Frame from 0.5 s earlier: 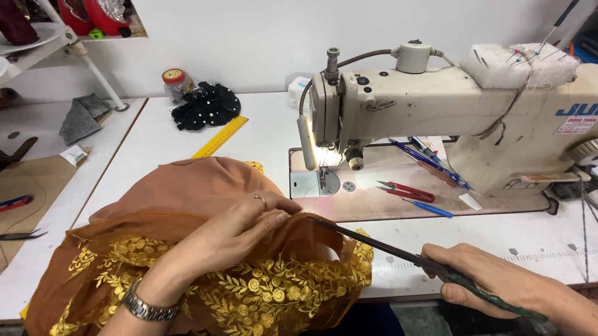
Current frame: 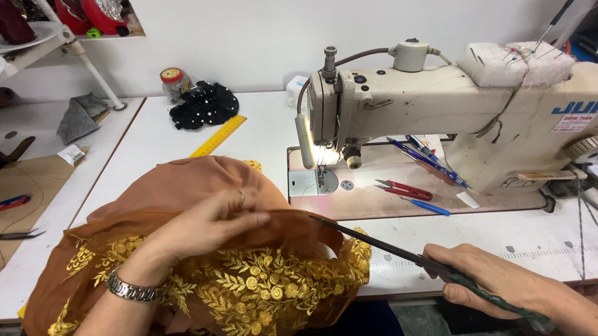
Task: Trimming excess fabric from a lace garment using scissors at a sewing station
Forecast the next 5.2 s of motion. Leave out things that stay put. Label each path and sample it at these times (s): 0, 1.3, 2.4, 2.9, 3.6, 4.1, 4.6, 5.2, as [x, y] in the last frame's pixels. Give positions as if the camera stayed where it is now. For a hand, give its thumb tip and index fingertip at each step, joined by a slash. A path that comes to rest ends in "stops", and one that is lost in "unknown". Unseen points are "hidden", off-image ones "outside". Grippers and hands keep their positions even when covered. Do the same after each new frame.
brown garment with gold lace embroidery: [207, 250] [201, 252] [200, 252] [198, 250] [197, 250] [197, 251] stops
large black scissors with green handles: [427, 264] [397, 256] [386, 254] [375, 250] [376, 251] [375, 251] [385, 252] [371, 251]
left hand: [268, 220]/[259, 236] [285, 218]/[267, 212] [292, 222]/[278, 213] [289, 222]/[281, 208] [290, 222]/[275, 213] [291, 230]/[274, 222] [227, 216]/[221, 231] [247, 212]/[244, 197]
right hand: [440, 291]/[442, 286] [409, 280]/[404, 278] [397, 277]/[392, 275] [381, 273]/[388, 273] [381, 274]/[390, 273] [384, 274]/[388, 274] [394, 275]/[397, 276] [381, 275]/[384, 271]

